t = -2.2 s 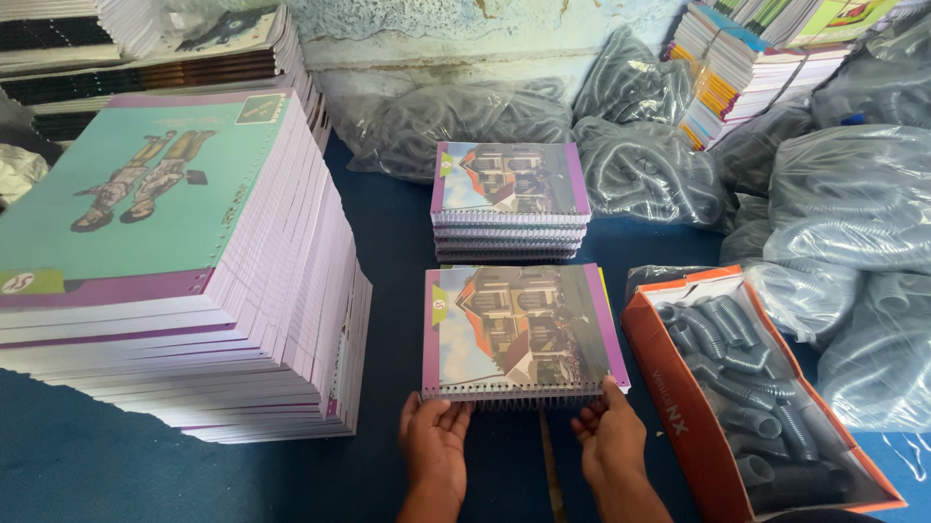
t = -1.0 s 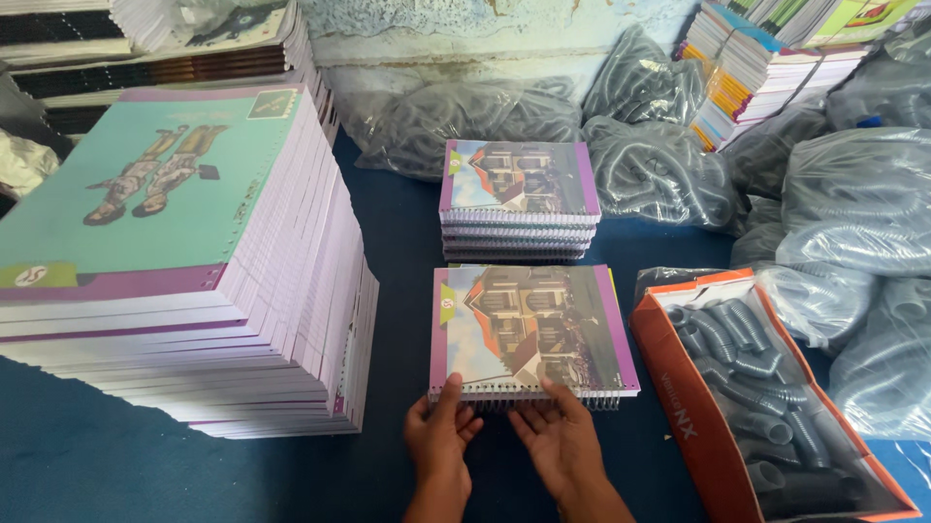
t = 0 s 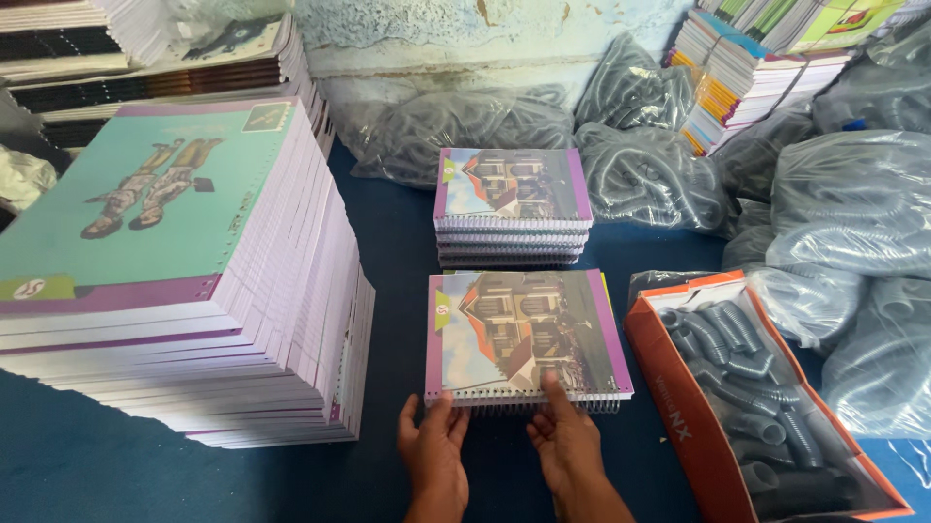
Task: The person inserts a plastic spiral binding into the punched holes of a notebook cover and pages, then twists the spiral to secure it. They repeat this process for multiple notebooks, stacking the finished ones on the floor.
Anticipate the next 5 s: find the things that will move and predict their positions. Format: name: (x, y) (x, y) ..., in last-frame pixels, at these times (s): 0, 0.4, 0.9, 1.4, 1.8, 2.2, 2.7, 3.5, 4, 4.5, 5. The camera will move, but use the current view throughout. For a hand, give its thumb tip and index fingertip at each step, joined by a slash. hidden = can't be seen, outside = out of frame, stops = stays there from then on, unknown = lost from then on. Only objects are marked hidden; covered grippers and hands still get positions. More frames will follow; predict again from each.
left hand: (445, 392)/(419, 397) (440, 384)/(433, 386) (436, 374)/(438, 394) (439, 374)/(444, 394) (441, 403)/(414, 393) (442, 396)/(415, 396) (431, 381)/(440, 389) (449, 392)/(448, 387) (468, 396)/(463, 387) (491, 392)/(479, 385) (486, 388)/(485, 404)
right hand: (550, 377)/(546, 395) (563, 386)/(560, 390) (618, 406)/(611, 398) (620, 392)/(613, 394) (618, 382)/(603, 395) (614, 375)/(599, 401) (594, 384)/(586, 389) (579, 373)/(568, 390) (559, 374)/(555, 393) (564, 378)/(563, 393) (628, 400)/(618, 394)

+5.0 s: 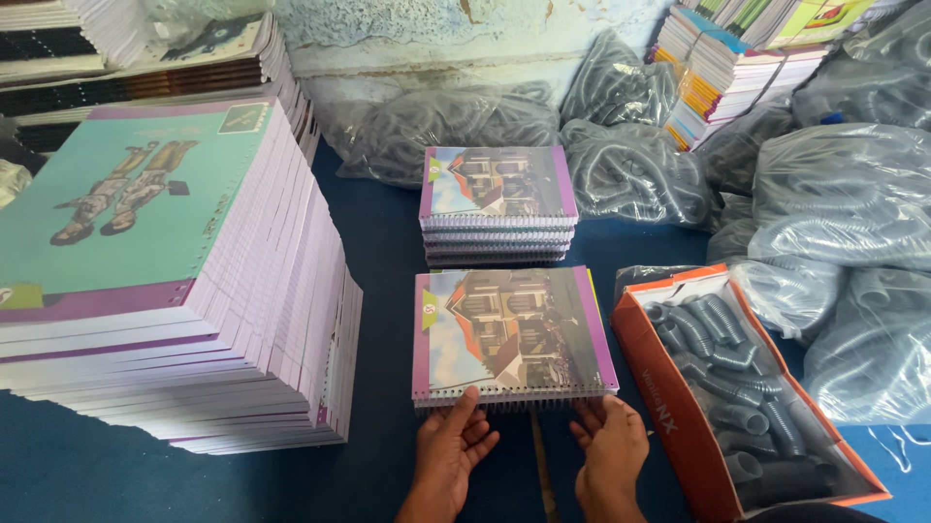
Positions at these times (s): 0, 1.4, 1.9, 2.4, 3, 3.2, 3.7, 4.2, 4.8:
purple spiral notebook with house cover: (511, 331) (509, 332) (510, 333) (506, 334) (505, 328) (510, 330) (507, 333) (511, 326) (512, 416)
left hand: (471, 391)/(470, 407) (434, 395)/(415, 405) (440, 397)/(443, 395) (467, 396)/(474, 404) (480, 398)/(483, 411) (486, 398)/(491, 412) (523, 437)/(520, 400) (500, 376)/(511, 361) (506, 394)/(511, 362)
right hand: (612, 399)/(603, 393) (596, 379)/(577, 382) (576, 377)/(567, 391) (559, 386)/(549, 393) (544, 381)/(539, 392) (576, 382)/(566, 381) (561, 416)/(570, 441) (614, 417)/(630, 381) (620, 405)/(628, 372)

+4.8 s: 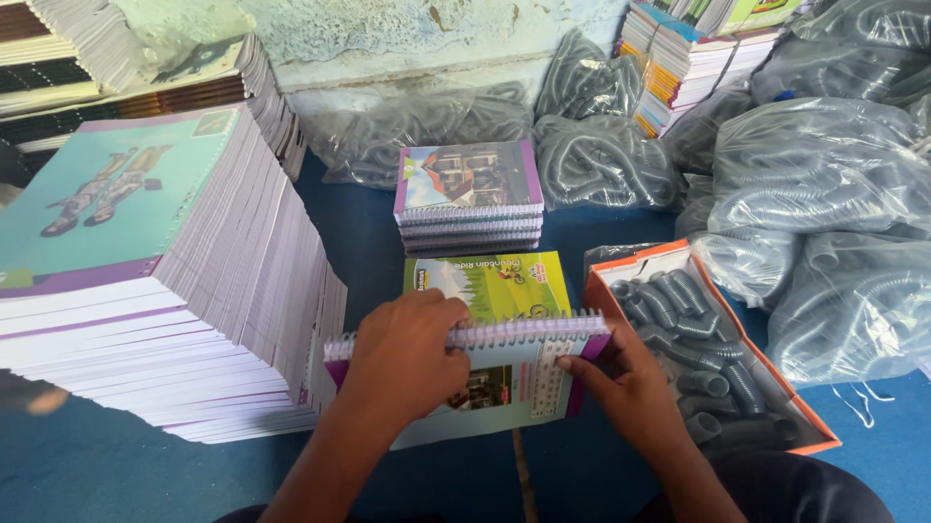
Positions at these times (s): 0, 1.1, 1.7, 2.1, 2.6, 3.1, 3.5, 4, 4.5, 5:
purple spiral notebook with house cover: (465, 378) (465, 376) (464, 377) (465, 398) (465, 369) (470, 360) (474, 361) (473, 363) (474, 362) (474, 371)
left hand: (452, 353)/(458, 325) (568, 355)/(559, 329) (567, 346)/(566, 322) (563, 344)/(562, 326) (561, 333)/(568, 308) (565, 329)/(565, 313) (568, 325)/(571, 319) (569, 326)/(569, 308) stops
right hand: (569, 366)/(578, 337) (575, 354)/(566, 340) (581, 340)/(565, 340) (575, 343)/(562, 341) (576, 331)/(563, 329) (577, 328)/(567, 339) (585, 322)/(573, 333) stops

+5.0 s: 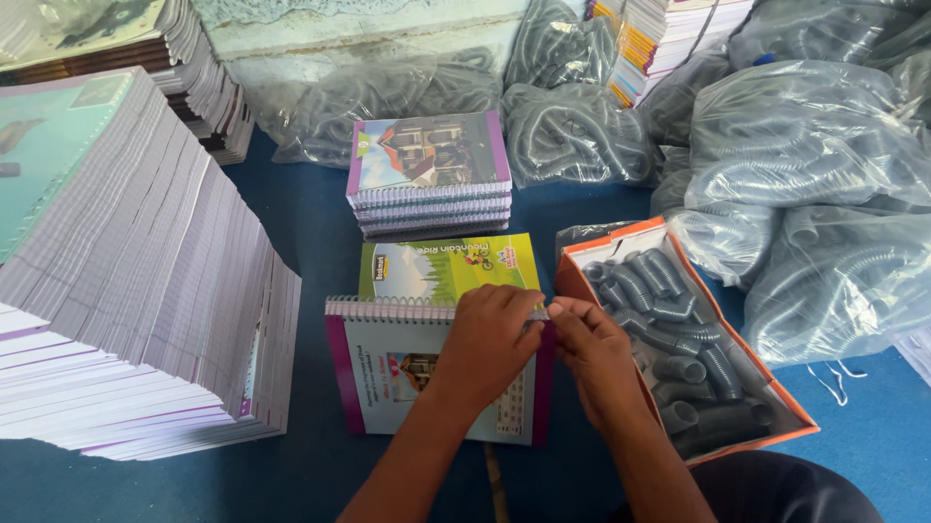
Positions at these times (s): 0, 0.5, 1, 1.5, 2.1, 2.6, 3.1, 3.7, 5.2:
purple spiral notebook with house cover: (439, 370) (435, 363) (430, 366) (401, 390) (378, 388) (443, 376) (438, 373) stops
left hand: (540, 327)/(539, 298) (485, 333)/(493, 299) (409, 320)/(362, 337) (401, 340)/(364, 345) (388, 383)/(386, 300) (417, 375)/(437, 323) (435, 354)/(439, 324) (442, 334)/(445, 296) (544, 317)/(541, 319)
right hand: (559, 312)/(551, 309) (535, 341)/(533, 323) (510, 367)/(517, 356) (447, 485)/(473, 431) (508, 360)/(526, 315) (511, 362)/(521, 337) (537, 351)/(553, 311) (547, 332)/(537, 321) (549, 321)/(539, 320)

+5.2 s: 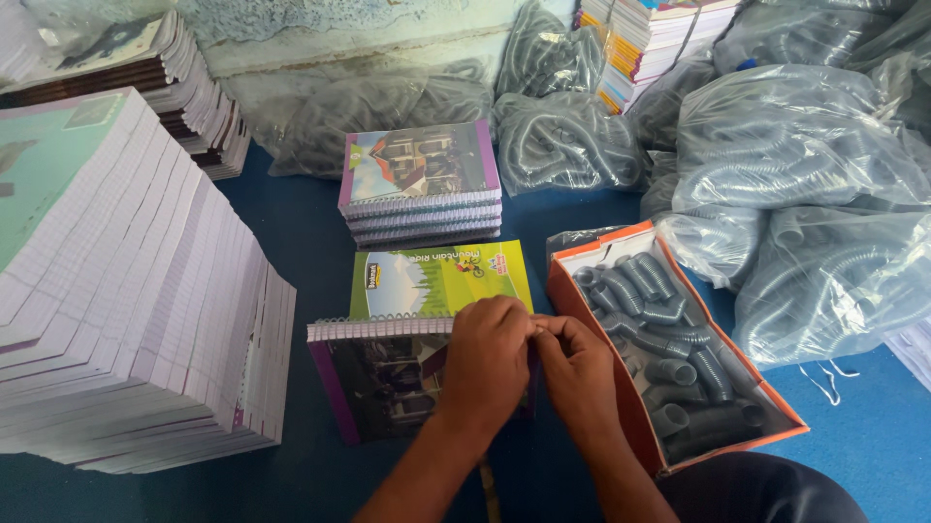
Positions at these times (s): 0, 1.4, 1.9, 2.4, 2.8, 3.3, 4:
purple spiral notebook with house cover: (426, 378) (426, 372) (426, 375) (425, 374) (426, 376) (431, 376) (444, 362)
left hand: (530, 325)/(526, 328) (511, 331)/(530, 299) (514, 331)/(525, 316) (514, 328)/(519, 314) (513, 338)/(519, 308) (342, 354)/(306, 307) (355, 352)/(342, 333)
right hand: (536, 329)/(526, 328) (542, 318)/(531, 323) (540, 318)/(529, 321) (538, 322)/(529, 326) (529, 346)/(536, 306) (518, 346)/(519, 330) (539, 330)/(537, 319)

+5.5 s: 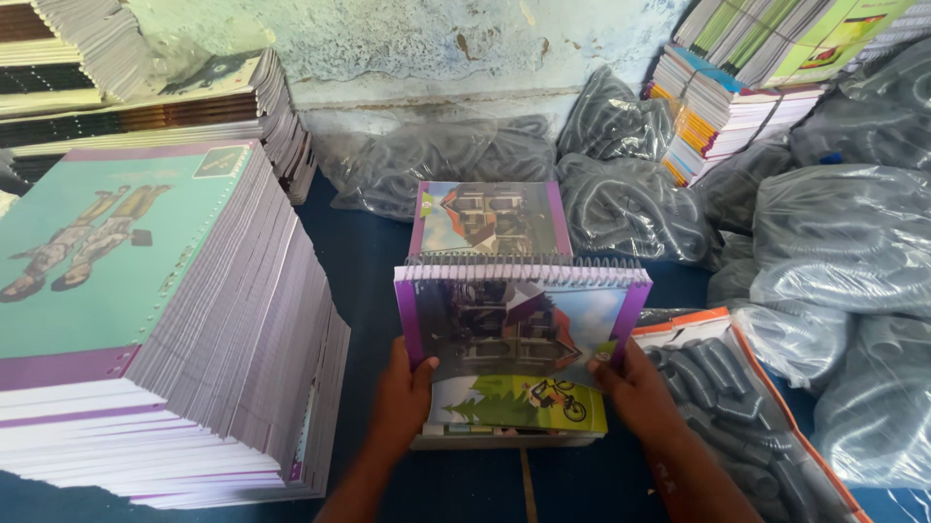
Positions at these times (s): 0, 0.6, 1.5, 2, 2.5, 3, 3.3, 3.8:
purple spiral notebook with house cover: (519, 320) (509, 198) (487, 211) (484, 210) (481, 206) (485, 209) stops
left hand: (433, 360)/(419, 342) (428, 222)/(427, 214) (427, 220)/(429, 224) (422, 216)/(426, 222) (415, 221)/(410, 218) (413, 228)/(399, 219) (430, 267)/(412, 243) (455, 388)/(452, 354)
right hand: (594, 365)/(592, 347) (587, 235)/(582, 232) (550, 225)/(548, 231) (545, 225)/(552, 232) (544, 224)/(555, 246) (546, 224)/(544, 247) (570, 236)/(581, 255) (542, 391)/(553, 376)

